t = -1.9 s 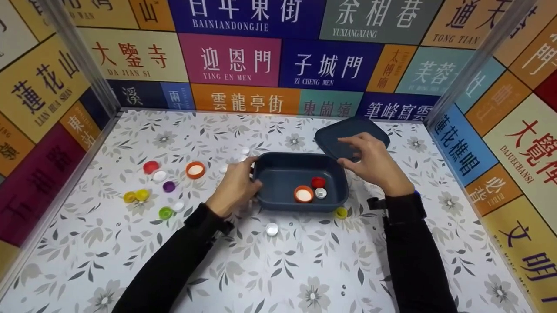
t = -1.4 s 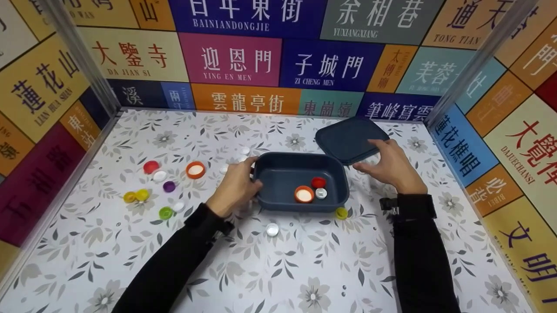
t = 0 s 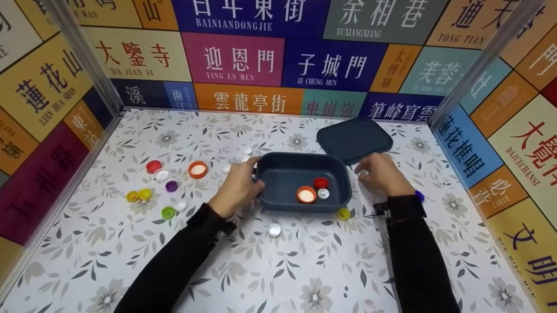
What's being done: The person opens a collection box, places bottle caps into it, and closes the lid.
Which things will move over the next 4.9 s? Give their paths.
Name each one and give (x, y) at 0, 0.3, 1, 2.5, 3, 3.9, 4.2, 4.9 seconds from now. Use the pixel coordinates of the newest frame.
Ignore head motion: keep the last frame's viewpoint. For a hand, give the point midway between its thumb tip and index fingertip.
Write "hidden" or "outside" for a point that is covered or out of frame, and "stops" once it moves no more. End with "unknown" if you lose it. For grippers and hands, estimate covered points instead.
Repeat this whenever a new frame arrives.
white bottle cap: hidden (363, 172) (337, 163) (289, 191) stops
right hand: (364, 171) (364, 168) (335, 161) (295, 181) (311, 163) (388, 158) (400, 172) (404, 180)

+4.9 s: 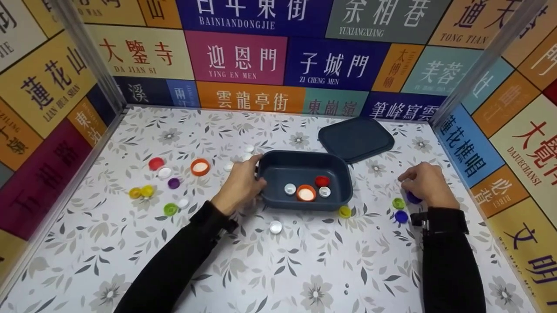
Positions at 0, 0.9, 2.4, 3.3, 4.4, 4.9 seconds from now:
white bottle cap: hidden (390, 166) (312, 178) stops
right hand: (406, 179) (388, 162) (315, 176) (323, 163) (401, 167) (411, 180)

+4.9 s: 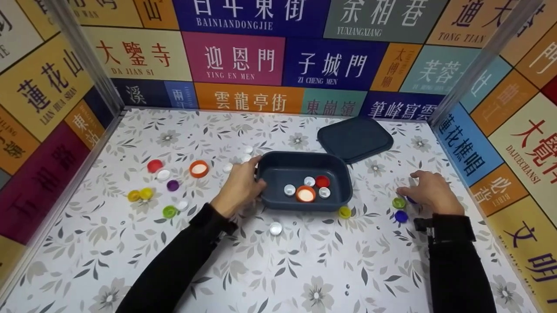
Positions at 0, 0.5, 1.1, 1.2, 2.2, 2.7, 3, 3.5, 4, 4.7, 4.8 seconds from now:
blue bottle cap: (412, 199) hidden hidden hidden (379, 169) (359, 164) (345, 167) (325, 184) (323, 190) (322, 200) (322, 200)
right hand: (410, 179) (414, 187) (413, 189) (412, 188) (374, 164) (357, 159) (342, 161) (322, 182) (321, 187) (327, 180) (330, 178)

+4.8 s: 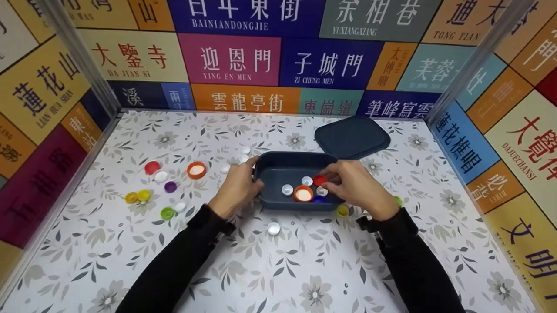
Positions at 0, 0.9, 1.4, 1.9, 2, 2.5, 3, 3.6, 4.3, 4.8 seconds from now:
green bottle cap: (398, 201) (398, 201) (398, 201) (398, 201) (398, 201) (396, 197) (388, 189) (363, 172) (322, 184) (319, 187)
right hand: (327, 177) (358, 166) (391, 180) (392, 190) (391, 191) (398, 196) (389, 189) (365, 169) (322, 182) (320, 185)

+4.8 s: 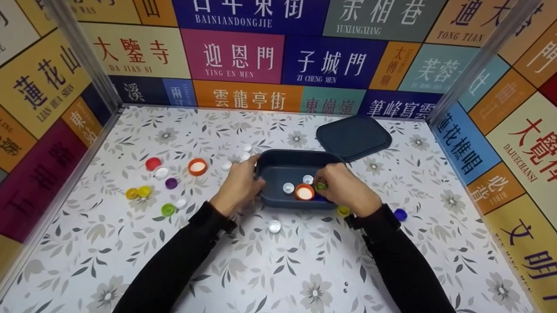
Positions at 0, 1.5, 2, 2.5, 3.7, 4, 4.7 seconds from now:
blue bottle cap: (400, 215) (400, 215) (400, 215) (400, 215) (392, 210) (382, 198) (328, 177)
right hand: (322, 184) (357, 158) (385, 179) (385, 209) (388, 207) (380, 195) (326, 175)

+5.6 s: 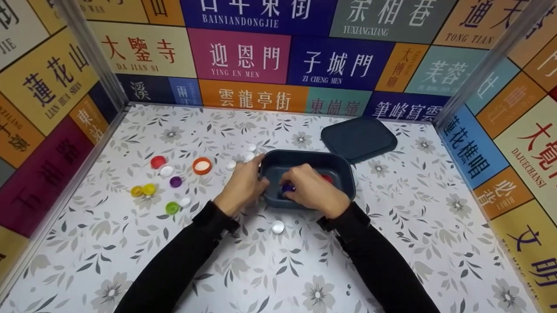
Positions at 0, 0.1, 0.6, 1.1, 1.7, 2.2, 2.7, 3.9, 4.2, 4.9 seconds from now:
yellow bottle cap: (348, 212) (348, 212) (348, 212) (348, 212) (348, 212) (348, 212) (350, 209) (369, 186) (352, 174) (310, 164)
right hand: (287, 186) (287, 186) (291, 182) (308, 177) (356, 176) (354, 201) (352, 209) (373, 183) (355, 173) (313, 163)

